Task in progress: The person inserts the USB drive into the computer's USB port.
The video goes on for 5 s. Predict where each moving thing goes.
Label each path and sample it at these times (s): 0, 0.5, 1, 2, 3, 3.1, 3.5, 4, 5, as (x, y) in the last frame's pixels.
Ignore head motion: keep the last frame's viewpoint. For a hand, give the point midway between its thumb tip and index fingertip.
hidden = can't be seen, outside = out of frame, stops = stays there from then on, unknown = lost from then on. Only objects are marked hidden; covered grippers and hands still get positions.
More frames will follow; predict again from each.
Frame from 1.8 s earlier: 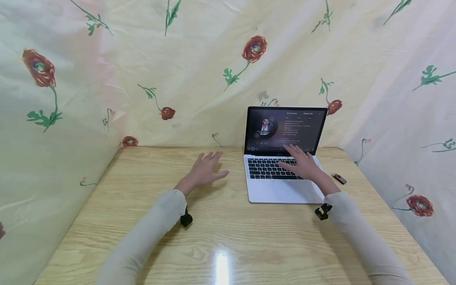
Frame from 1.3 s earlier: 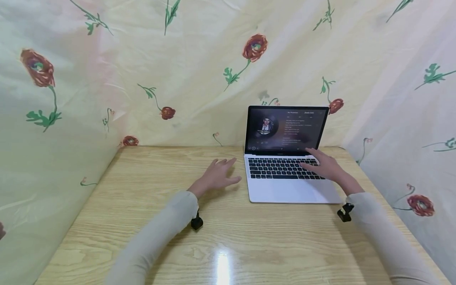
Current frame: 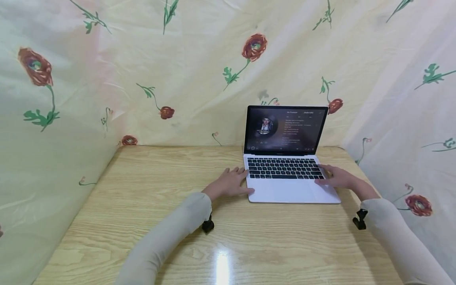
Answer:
open silver laptop: (284, 158) (284, 157) (283, 157) (269, 159) (240, 159) (237, 159) (230, 159) (223, 159) (215, 159)
right hand: (325, 174) (324, 173) (323, 173) (308, 176) (283, 177) (280, 177) (273, 177) unknown

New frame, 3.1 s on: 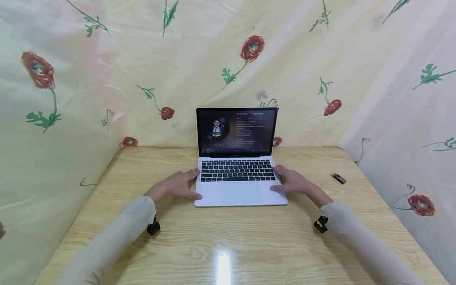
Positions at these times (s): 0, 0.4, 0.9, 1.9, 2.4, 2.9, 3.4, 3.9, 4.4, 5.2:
open silver laptop: (237, 159) (229, 159) (222, 159) (215, 159) stops
left hand: (209, 184) (200, 183) (193, 183) unknown

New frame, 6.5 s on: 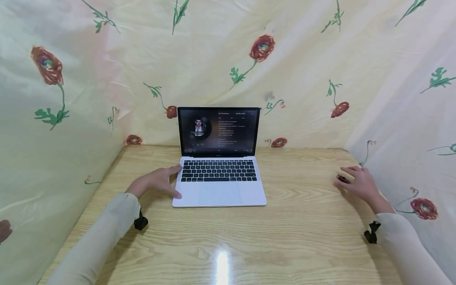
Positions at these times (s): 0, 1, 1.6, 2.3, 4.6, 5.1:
black and red USB drive: (344, 180) (345, 179) (345, 179) (345, 178) (311, 165) (299, 163)
right hand: (345, 176) (348, 179) (349, 179) (350, 179) (314, 166) (304, 164)

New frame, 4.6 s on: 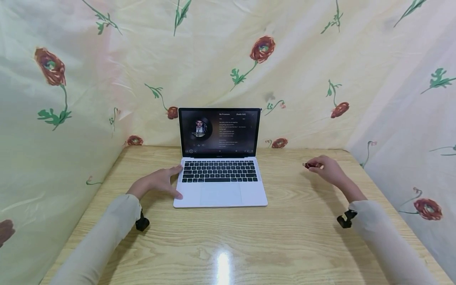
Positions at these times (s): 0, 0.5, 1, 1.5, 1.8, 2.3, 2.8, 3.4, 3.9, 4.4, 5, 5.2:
black and red USB drive: (311, 165) (300, 164) (290, 165) (282, 166) (277, 168) (271, 169) (269, 169) (267, 168) stops
right hand: (315, 167) (305, 164) (294, 167) (286, 168) (281, 169) (276, 171) (274, 170) (272, 171) stops

